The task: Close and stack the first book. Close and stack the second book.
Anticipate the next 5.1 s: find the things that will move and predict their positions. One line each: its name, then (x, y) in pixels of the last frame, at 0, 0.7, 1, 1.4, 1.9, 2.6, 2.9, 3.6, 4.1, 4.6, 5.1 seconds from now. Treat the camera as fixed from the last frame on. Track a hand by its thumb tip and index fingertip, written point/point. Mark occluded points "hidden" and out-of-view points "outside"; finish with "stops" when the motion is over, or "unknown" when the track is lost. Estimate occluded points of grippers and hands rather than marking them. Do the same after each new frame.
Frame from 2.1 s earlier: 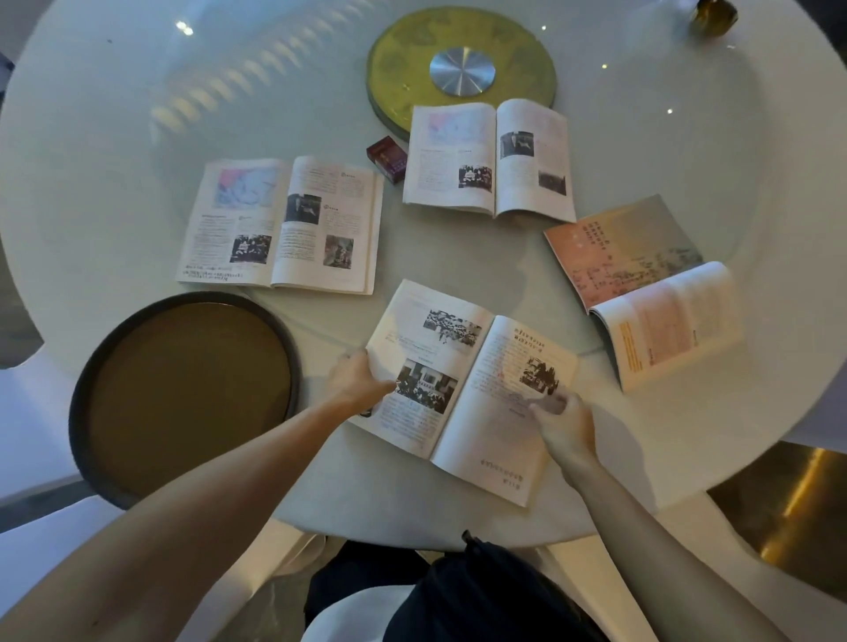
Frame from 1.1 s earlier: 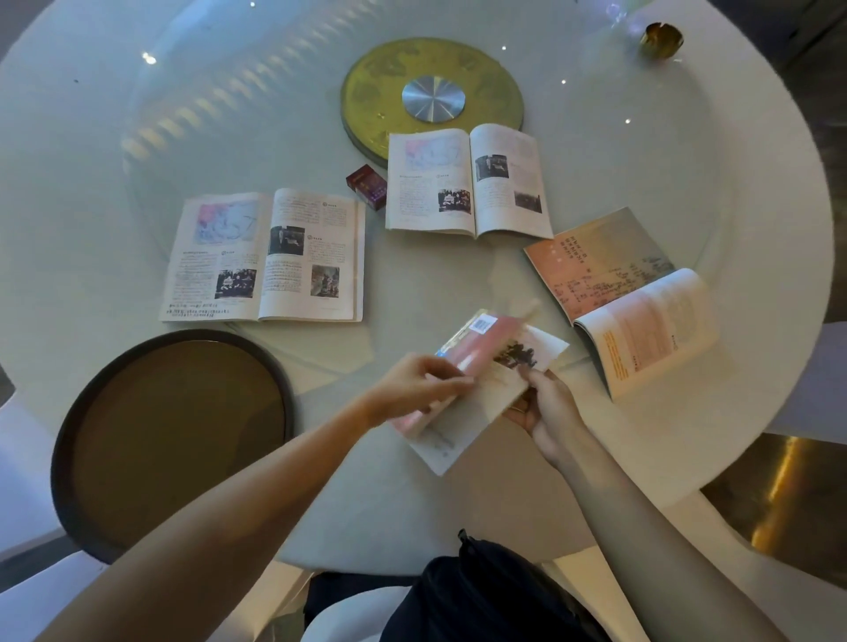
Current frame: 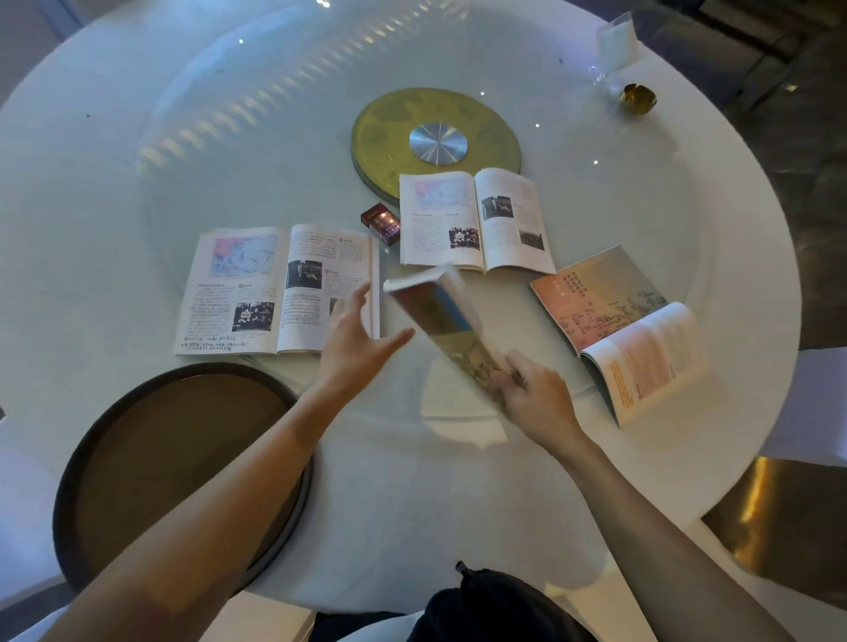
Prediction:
Chinese history textbook with golden relief cover: (454, 331) (458, 383) (459, 371) stops
Chinese history textbook with horse chariot cover: (622, 331) (622, 331) (622, 331) (622, 331) (618, 330) (613, 333) (590, 329) (541, 348) (581, 346) (569, 342) (486, 348)
left hand: (409, 335)/(377, 302) (418, 402)/(409, 393) (419, 392)/(416, 389) (522, 348)/(511, 334) (604, 354)/(596, 343) (564, 329)/(546, 338) (559, 336)/(546, 335) (508, 330)/(495, 329) (588, 339)/(585, 333) (532, 359)/(515, 354) (442, 362)/(444, 367)
right hand: (497, 371)/(490, 371) (502, 393)/(490, 400) (499, 388)/(501, 394) (580, 363)/(573, 371) (697, 332)/(697, 327) (658, 367)/(642, 368) (617, 374)/(605, 371) (608, 382)/(616, 390) (614, 363)/(612, 345) (602, 342)/(605, 318) (532, 355)/(530, 340)

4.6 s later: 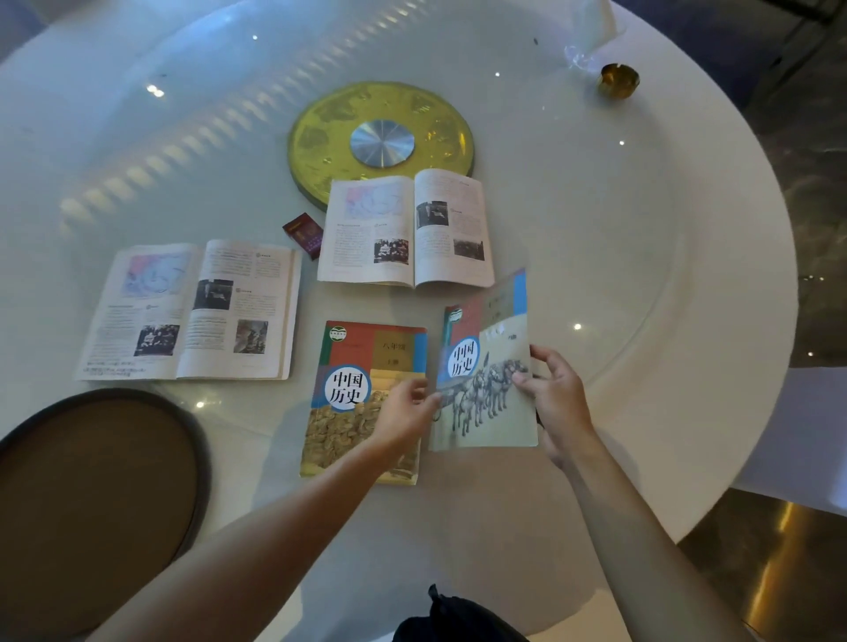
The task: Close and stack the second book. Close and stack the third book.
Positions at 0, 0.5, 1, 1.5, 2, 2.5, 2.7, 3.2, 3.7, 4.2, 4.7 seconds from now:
Chinese history textbook with horse chariot cover: (484, 371) (394, 376) (370, 404) (377, 402) (377, 402) (377, 402) (377, 402) (377, 402) (377, 402) (377, 402) hidden
world history textbook with battleship cover: (192, 312) (192, 312) (192, 312) (192, 312) (192, 312) (204, 317) (202, 315) (193, 307) (270, 355) (324, 362) (378, 396)
left hand: (438, 391)/(427, 383) (338, 393)/(342, 398) (307, 427)/(315, 418) (304, 413)/(306, 403) (148, 334)/(131, 325) (122, 340)/(93, 345) (113, 343)/(108, 347) (125, 319)/(116, 318) (260, 377)/(271, 374) (265, 383)/(268, 382) (318, 412)/(319, 407)
right hand: (509, 376)/(514, 349) (435, 388)/(436, 370) (424, 416)/(419, 416) (414, 396)/(425, 391) (285, 323)/(299, 326) (258, 321)/(279, 326) (250, 326)/(271, 329) (256, 313)/(255, 306) (284, 363)/(286, 353) (351, 381)/(347, 365) (407, 416)/(417, 411)

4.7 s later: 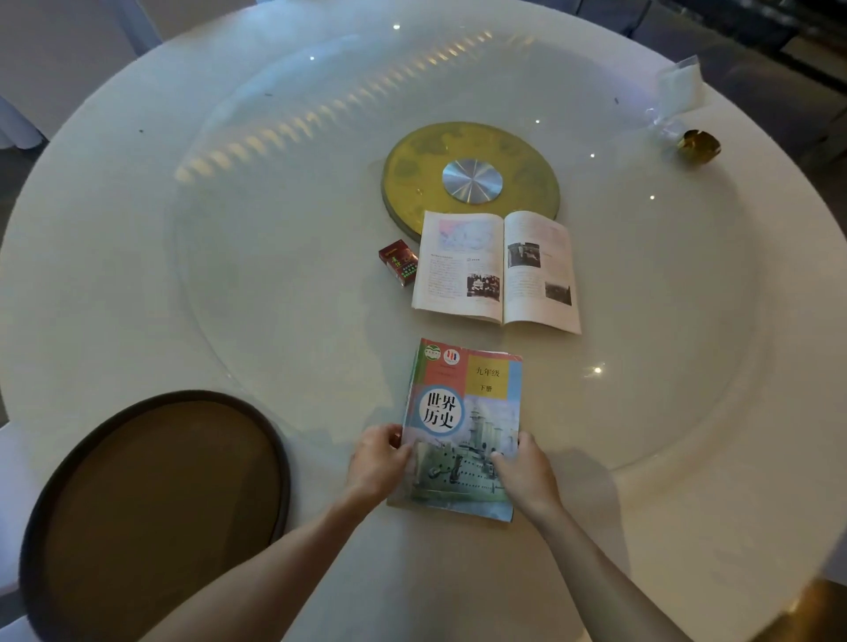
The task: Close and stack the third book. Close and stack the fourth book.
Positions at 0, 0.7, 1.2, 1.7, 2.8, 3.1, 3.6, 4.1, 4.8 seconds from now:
world history book with beige, pink and blue cover: (499, 270) (499, 270) (501, 269) (495, 270) (551, 265) (525, 290) (467, 375) (479, 343) (475, 428)
left hand: (411, 440)/(408, 434) (417, 397)/(401, 386) (428, 292)/(408, 297) (439, 291)/(434, 287) (504, 305)/(496, 288) (452, 282)/(475, 314) (402, 353)/(425, 365) (405, 328)/(441, 328) (426, 409)/(427, 407)
right hand: (498, 455)/(506, 451) (511, 416)/(521, 422) (565, 303)/(576, 301) (554, 295)/(557, 299) (576, 282)/(563, 258) (572, 328)/(551, 308) (563, 356)/(536, 355) (541, 368)/(533, 366) (531, 408)/(515, 422)

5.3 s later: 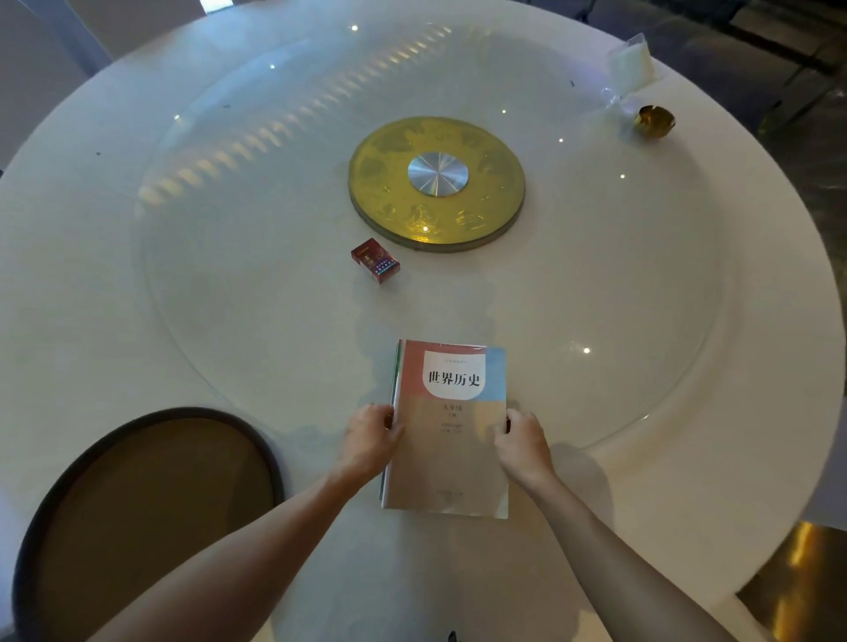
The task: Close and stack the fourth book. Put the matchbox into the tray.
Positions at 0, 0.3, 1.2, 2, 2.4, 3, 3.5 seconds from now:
world history book with beige, pink and blue cover: (450, 426) (448, 422) (450, 383) (445, 372) stops
small red matchbox: (375, 259) (375, 259) (375, 259) (374, 258) (365, 264) (250, 360) (169, 485)
left hand: (397, 424)/(396, 435) (396, 419)/(395, 428) (408, 381)/(409, 369) (370, 272)/(362, 275) (360, 277)/(363, 281) (239, 385)/(235, 378) (167, 512)/(163, 505)
right hand: (505, 425)/(506, 437) (501, 421)/(500, 434) (494, 383)/(495, 399) (393, 260)/(398, 256) (376, 267)/(383, 273) (264, 368)/(265, 361) (187, 485)/(188, 475)

